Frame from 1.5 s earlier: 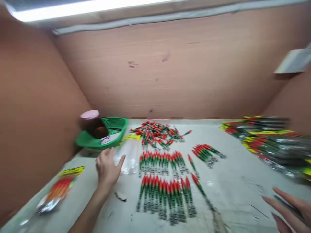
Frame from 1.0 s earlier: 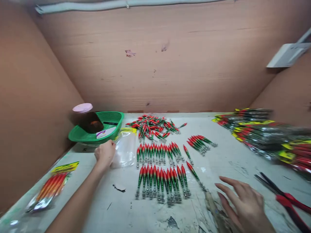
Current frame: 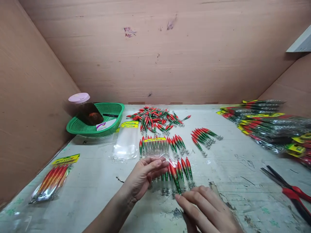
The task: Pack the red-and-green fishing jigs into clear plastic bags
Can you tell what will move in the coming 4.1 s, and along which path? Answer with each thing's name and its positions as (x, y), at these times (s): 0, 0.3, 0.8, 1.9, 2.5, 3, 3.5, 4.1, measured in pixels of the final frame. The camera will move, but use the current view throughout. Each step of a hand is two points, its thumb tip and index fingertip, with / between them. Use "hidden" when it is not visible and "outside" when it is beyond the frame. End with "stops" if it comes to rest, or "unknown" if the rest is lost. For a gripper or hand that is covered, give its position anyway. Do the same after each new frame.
clear plastic bag with yellow header: (157, 157) (156, 156) (157, 165) (157, 166) (159, 173) (160, 171) (160, 170) (156, 169)
red-and-green fishing jig: (175, 179) (171, 178) (175, 176) (161, 170) (151, 167) (153, 168) (156, 168) (152, 171)
red-and-green fishing jig: (185, 171) (185, 171) (185, 171) (185, 171) (185, 171) (179, 197) (165, 169) (157, 167)
red-and-green fishing jig: (190, 170) (190, 170) (190, 170) (190, 170) (189, 169) (190, 163) stops
left hand: (163, 162)/(161, 161) (157, 156)/(167, 158) (164, 165)/(172, 166) (165, 170)/(173, 165) (154, 160)/(162, 155) (157, 162)/(167, 162) (162, 167)/(174, 168) (164, 171)/(174, 168)
right hand: (186, 204)/(176, 198) (184, 204)/(172, 197) (188, 195)/(176, 179) (181, 187)/(169, 177) (197, 185)/(190, 181) (201, 231)/(193, 224) (184, 196)/(175, 185) (187, 184)/(182, 180)

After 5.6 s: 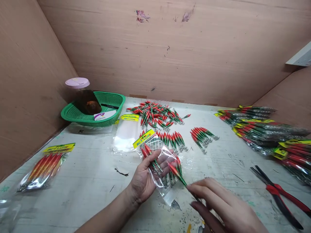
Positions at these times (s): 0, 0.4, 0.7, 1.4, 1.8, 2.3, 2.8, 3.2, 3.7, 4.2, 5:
red-and-green fishing jig: (149, 161) (150, 162) (151, 163) (150, 162) (151, 164) (147, 160) (150, 163) (152, 165) (147, 161) (150, 163) (153, 166)
red-and-green fishing jig: (178, 176) (165, 159) (163, 158) (163, 160) (160, 160) (154, 156) (158, 158) (159, 161) (155, 157) (157, 158) (161, 161)
red-and-green fishing jig: (180, 169) (180, 169) (180, 169) (180, 169) (180, 169) (180, 169) (182, 185) (166, 157) (159, 155) (162, 156) (165, 159)
red-and-green fishing jig: hidden hidden hidden hidden hidden (177, 167) (177, 167) (177, 167) (177, 167) (174, 164) (169, 157)
left hand: (158, 152)/(166, 148) (157, 152)/(167, 150) (159, 154)/(169, 152) (156, 152)/(167, 149) (158, 154)/(168, 153) (156, 152)/(163, 148) (162, 156)/(169, 154) (165, 160)/(173, 158) (158, 154)/(165, 150) (161, 157)/(167, 153) (165, 161)/(173, 159)
right hand: (197, 205)/(187, 197) (182, 180)/(172, 176) (182, 179)/(173, 172) (182, 180)/(177, 176) (192, 184)/(187, 178) (186, 184)/(181, 182) (204, 217)/(196, 208) (187, 177)/(180, 175) (187, 183)/(182, 181) unknown

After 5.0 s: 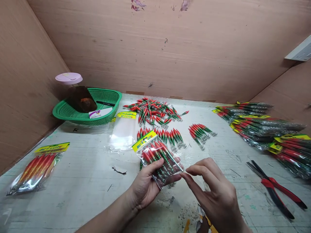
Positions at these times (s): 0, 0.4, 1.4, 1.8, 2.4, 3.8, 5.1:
clear plastic bag with yellow header: (158, 160) (181, 179) (198, 172) (198, 172) (213, 176) (207, 177) (206, 178)
red-and-green fishing jig: (151, 164) (172, 176) (192, 173) (191, 173) hidden hidden hidden
red-and-green fishing jig: (155, 162) (176, 175) (195, 173) (195, 173) hidden hidden hidden
red-and-green fishing jig: (159, 159) (181, 174) (199, 173) (198, 173) hidden hidden hidden
red-and-green fishing jig: (163, 157) (186, 174) (204, 173) (203, 173) hidden hidden hidden
red-and-green fishing jig: (168, 155) (192, 174) (208, 173) (207, 173) hidden hidden hidden
left hand: (164, 159)/(172, 157) (189, 180)/(200, 189) (202, 201)/(204, 204) (200, 200)/(198, 203) (204, 213)/(206, 211) (234, 209)/(227, 169) (232, 198)/(228, 177)
right hand: (188, 173)/(186, 175) (205, 205)/(202, 206) (199, 208)/(193, 209) (202, 209)/(204, 220) (283, 207)/(281, 211) (257, 200)/(252, 186) (269, 188)/(260, 182)

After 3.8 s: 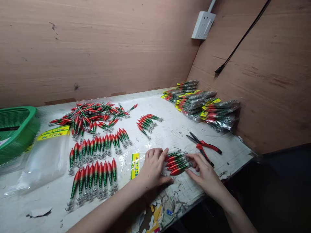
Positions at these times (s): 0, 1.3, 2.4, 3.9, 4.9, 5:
clear plastic bag with yellow header: (152, 166) (152, 167) (149, 170) (149, 177) stops
left hand: (174, 184)/(168, 150) (173, 174)/(171, 156) (172, 172)/(171, 161) (168, 189)/(166, 154) stops
right hand: (189, 167)/(186, 157) (191, 155)/(190, 151) (184, 155)/(181, 154) (185, 148)/(193, 163) (191, 162)/(194, 170) (177, 175)/(182, 181)

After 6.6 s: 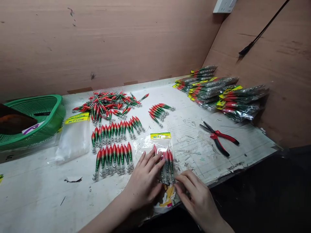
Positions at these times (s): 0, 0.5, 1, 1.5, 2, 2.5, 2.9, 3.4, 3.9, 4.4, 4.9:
left hand: (158, 183)/(167, 160) (152, 175)/(158, 170) (152, 173)/(157, 171) (160, 174)/(169, 156) (161, 177)/(170, 157) (157, 177)/(169, 157) (157, 175)/(169, 157) (155, 173)/(169, 157) (156, 173)/(165, 163) (161, 183)/(170, 163) (164, 181)/(172, 164)
right hand: (180, 185)/(174, 183) (166, 179)/(162, 179) (166, 177)/(163, 177) (170, 178)/(166, 176) (170, 178)/(168, 177) (167, 179)/(166, 180) (167, 179)/(166, 179) (165, 178)/(162, 174) (166, 183)/(160, 179) (171, 184)/(170, 185) (174, 182)/(172, 185)

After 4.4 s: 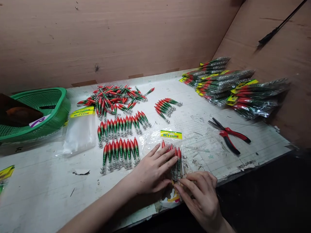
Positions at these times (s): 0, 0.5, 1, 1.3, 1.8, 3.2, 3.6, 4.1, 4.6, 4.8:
clear plastic bag with yellow header: (172, 155) (171, 154) (173, 154) (172, 154) (172, 153) (172, 151) (172, 151) (172, 150) stops
left hand: (169, 179)/(178, 159) (172, 177)/(180, 161) (175, 171)/(179, 172) (175, 176)/(180, 169) (172, 174)/(178, 155) (164, 170)/(177, 149) (163, 171)/(177, 151) (167, 168)/(179, 153) (171, 166)/(176, 150) (169, 165)/(176, 152)
right hand: (180, 181)/(179, 182) (183, 179)/(181, 181) (181, 184)/(180, 185) (186, 179)/(183, 180) (182, 171)/(180, 172) (173, 166)/(174, 168) (175, 169)/(173, 168) (176, 167)/(173, 168) (174, 166)/(174, 166) (176, 164)/(175, 165)

